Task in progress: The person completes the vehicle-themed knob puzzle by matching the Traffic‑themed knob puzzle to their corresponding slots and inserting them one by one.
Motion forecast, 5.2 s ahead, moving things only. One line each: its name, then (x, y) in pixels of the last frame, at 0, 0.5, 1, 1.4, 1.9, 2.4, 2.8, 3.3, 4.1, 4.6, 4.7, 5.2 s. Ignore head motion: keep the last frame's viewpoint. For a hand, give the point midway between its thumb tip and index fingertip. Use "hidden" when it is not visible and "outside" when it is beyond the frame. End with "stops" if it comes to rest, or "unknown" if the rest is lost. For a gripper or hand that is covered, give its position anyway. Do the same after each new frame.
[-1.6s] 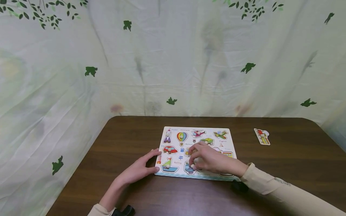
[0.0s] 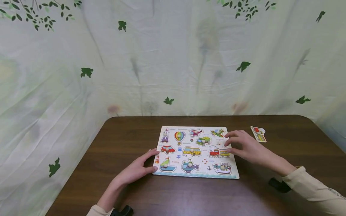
train-shaped puzzle piece: (258, 134) (258, 134) (258, 134) (258, 134) (258, 134) (259, 134) (258, 134) (259, 134) (247, 140) (238, 144) (237, 145) (227, 148)
right hand: (221, 150) (236, 146) (248, 142) (253, 138) (253, 134) (251, 134) (253, 134) (254, 134) (242, 141) (234, 146) (233, 146) (223, 149)

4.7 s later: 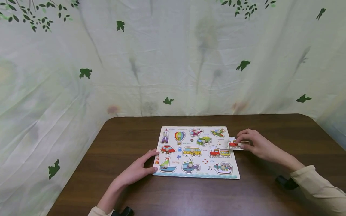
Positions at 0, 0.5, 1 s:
train-shaped puzzle piece: (237, 145) (228, 148) (220, 152)
right hand: (233, 146) (223, 149) (216, 152)

